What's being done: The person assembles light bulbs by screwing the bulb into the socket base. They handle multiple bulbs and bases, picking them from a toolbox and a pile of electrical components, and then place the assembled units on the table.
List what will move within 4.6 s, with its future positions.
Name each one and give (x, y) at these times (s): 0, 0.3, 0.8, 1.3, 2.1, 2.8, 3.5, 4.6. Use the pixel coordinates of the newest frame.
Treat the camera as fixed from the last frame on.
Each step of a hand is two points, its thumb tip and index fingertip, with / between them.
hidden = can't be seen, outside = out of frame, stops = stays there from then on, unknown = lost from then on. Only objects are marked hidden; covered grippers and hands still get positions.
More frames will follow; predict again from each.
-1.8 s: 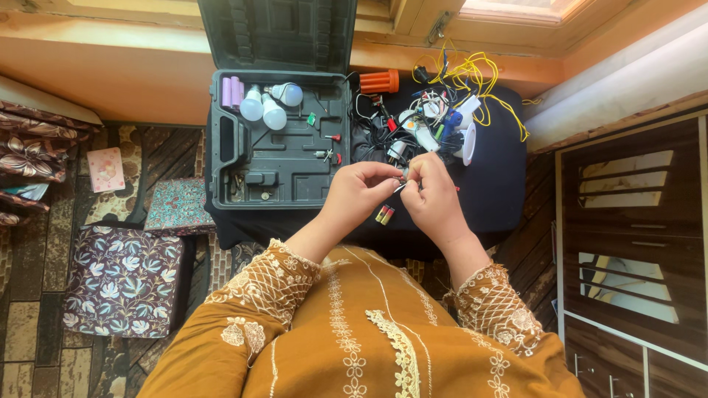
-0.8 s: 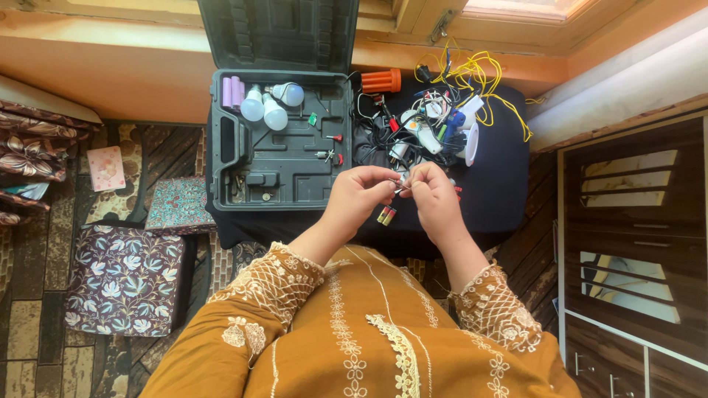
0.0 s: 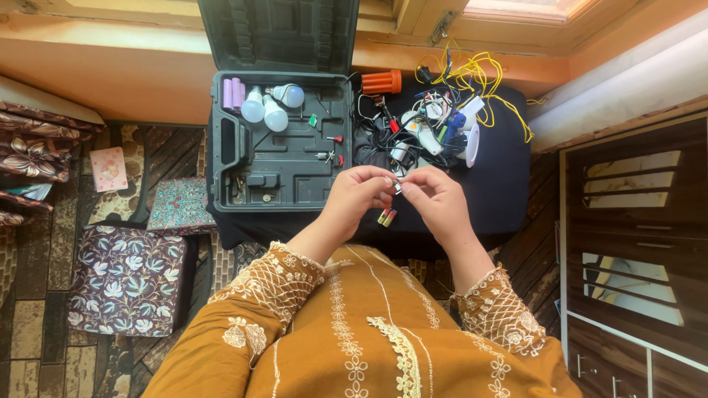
small metal connector with wire: (398, 182) (399, 182) (419, 179) (441, 177) (452, 176) (457, 174) (459, 178) (457, 181)
left hand: (387, 180)/(394, 179) (388, 176)/(393, 183) (411, 170)/(411, 187) (428, 170)/(431, 176) (444, 177)/(444, 174) (446, 174)/(444, 176) (450, 172)/(444, 182) (446, 179)/(439, 183)
right hand: (405, 187)/(404, 184) (408, 183)/(407, 182) (434, 178)/(430, 184) (455, 175)/(447, 184) (464, 176)/(461, 181) (469, 180)/(473, 174) (471, 184)/(479, 182) (466, 189)/(474, 186)

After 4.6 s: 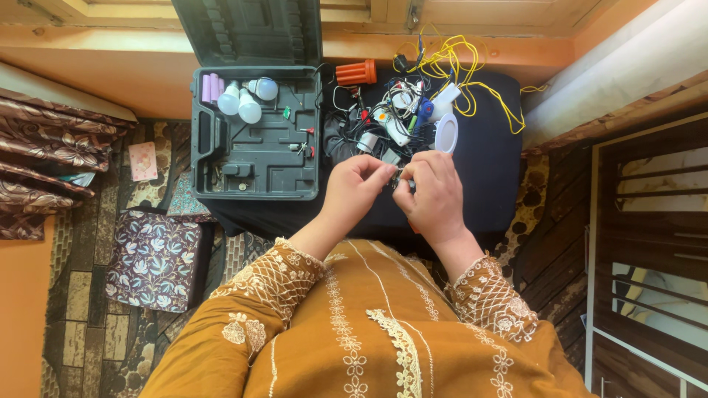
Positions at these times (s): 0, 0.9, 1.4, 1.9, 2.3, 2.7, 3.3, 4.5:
small metal connector with wire: (398, 171) (385, 166) (360, 158) (349, 158) (346, 157) (344, 160) (348, 159) (359, 159)
left hand: (390, 170)/(388, 174) (375, 167)/(382, 159) (357, 165)/(368, 153) (345, 161)/(358, 151) (342, 160)/(351, 148) (335, 164)/(340, 154) (343, 166)/(347, 154) (355, 162)/(364, 154)
right hand: (404, 179)/(408, 175) (396, 166)/(396, 168) (362, 157)/(366, 154) (348, 159)/(353, 157) (346, 162)/(349, 156) (351, 163)/(355, 158) (348, 165)/(353, 152) (360, 164)/(362, 155)

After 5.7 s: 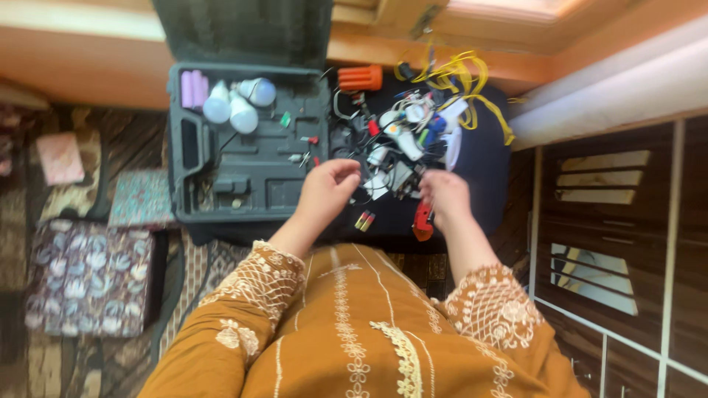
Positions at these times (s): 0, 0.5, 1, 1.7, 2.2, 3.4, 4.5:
red and black push-button switch: (314, 161) (314, 161) hidden hidden (293, 181) (452, 201) (426, 214)
small gray metal socket piece: (295, 158) (295, 158) (282, 175) (264, 197) hidden (406, 187) (389, 191)
left hand: (357, 176)/(358, 166) (252, 193)/(250, 184) (211, 217)/(210, 207) (235, 179)/(244, 182) (268, 181)/(277, 180) (451, 208)/(451, 209) (425, 218)/(434, 214)
right hand: (427, 175)/(424, 176) (363, 133)/(362, 125) (287, 166)/(277, 159) (298, 171)/(290, 160) (286, 188)/(285, 167) (459, 224)/(479, 196) (455, 216)/(424, 230)

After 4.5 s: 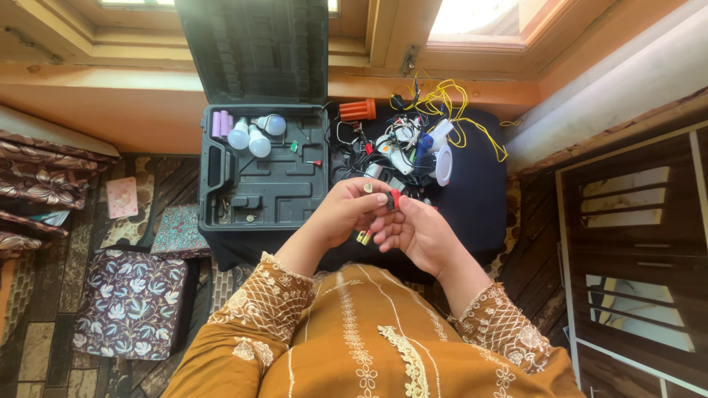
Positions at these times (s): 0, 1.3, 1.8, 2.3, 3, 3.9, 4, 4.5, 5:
red and black push-button switch: (392, 200) (388, 180) (376, 173) (379, 175) (378, 178) (376, 179) (377, 176) (368, 177) (365, 176)
small gray metal socket piece: (367, 188) (370, 171) (358, 165) (362, 166) (359, 168) (355, 170) (352, 170) (345, 173) (342, 177)
left hand: (382, 197)/(392, 195) (382, 176)/(391, 169) (369, 166)/(380, 168) (372, 171)/(381, 172) (370, 173)/(380, 179) (367, 176)/(375, 177) (369, 177)/(372, 175) (356, 174)/(364, 170) (357, 177)/(362, 167)
right hand: (408, 194)/(381, 207) (397, 167)/(383, 176) (387, 170)/(371, 178) (396, 169)/(380, 182) (393, 174)/(378, 185) (390, 173)/(373, 190) (391, 170)/(374, 185) (379, 179)/(375, 167) (378, 180)/(369, 176)

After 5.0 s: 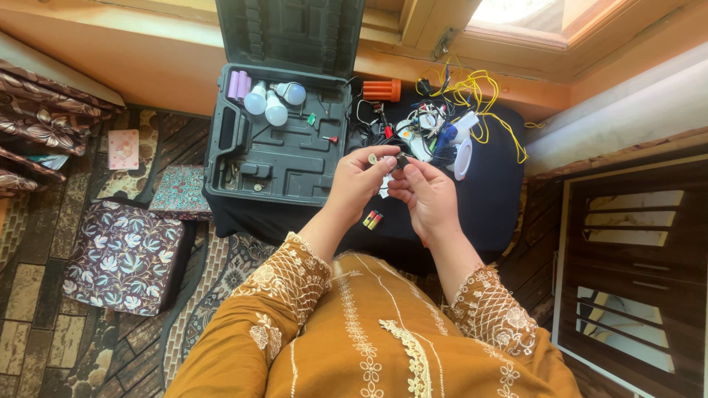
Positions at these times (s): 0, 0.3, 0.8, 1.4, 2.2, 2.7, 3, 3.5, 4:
red and black push-button switch: (400, 161) (400, 162) (398, 159) (400, 166) (402, 183) (432, 180) (426, 178) (412, 172) (435, 148)
small gray metal socket piece: (373, 159) (376, 159) (373, 162) (386, 166) (393, 166) (416, 169) (409, 169) (378, 169) (354, 180)
left hand: (391, 162)/(396, 151) (392, 163)/(399, 153) (394, 166)/(400, 156) (397, 170)/(396, 161) (404, 165)/(406, 174) (428, 171)/(431, 180) (418, 170)/(423, 177) (389, 173)/(397, 174) (364, 187)/(369, 186)
right hand: (411, 167)/(401, 161) (409, 169)/(399, 165) (403, 166)/(408, 153) (412, 172)/(410, 177) (465, 185)/(465, 183) (477, 181)/(477, 173) (436, 177)/(437, 167) (424, 172)/(418, 168) (444, 155)/(440, 158)

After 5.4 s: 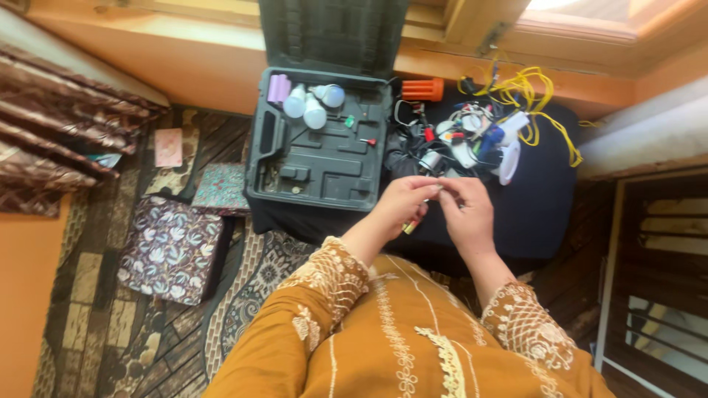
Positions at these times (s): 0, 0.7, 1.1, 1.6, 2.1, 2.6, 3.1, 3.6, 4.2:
small gray metal socket piece: (438, 188) (438, 190) (449, 185) (456, 184) (468, 183) (473, 175) hidden hidden hidden
left hand: (437, 188)/(444, 186) (440, 191)/(449, 175) (445, 177)/(454, 183) (451, 192)/(452, 176) (455, 184)/(458, 177) (440, 188)/(440, 176) (381, 182)/(379, 169) (309, 169)/(306, 160) (261, 180)/(261, 172)
right hand: (442, 192)/(443, 182) (467, 187)/(462, 175) (451, 190)/(455, 186) (468, 185)/(464, 187) (480, 183)/(472, 185) (521, 165)/(472, 167) (525, 137)/(486, 139) (356, 135)/(364, 117) (290, 123)/(293, 96)

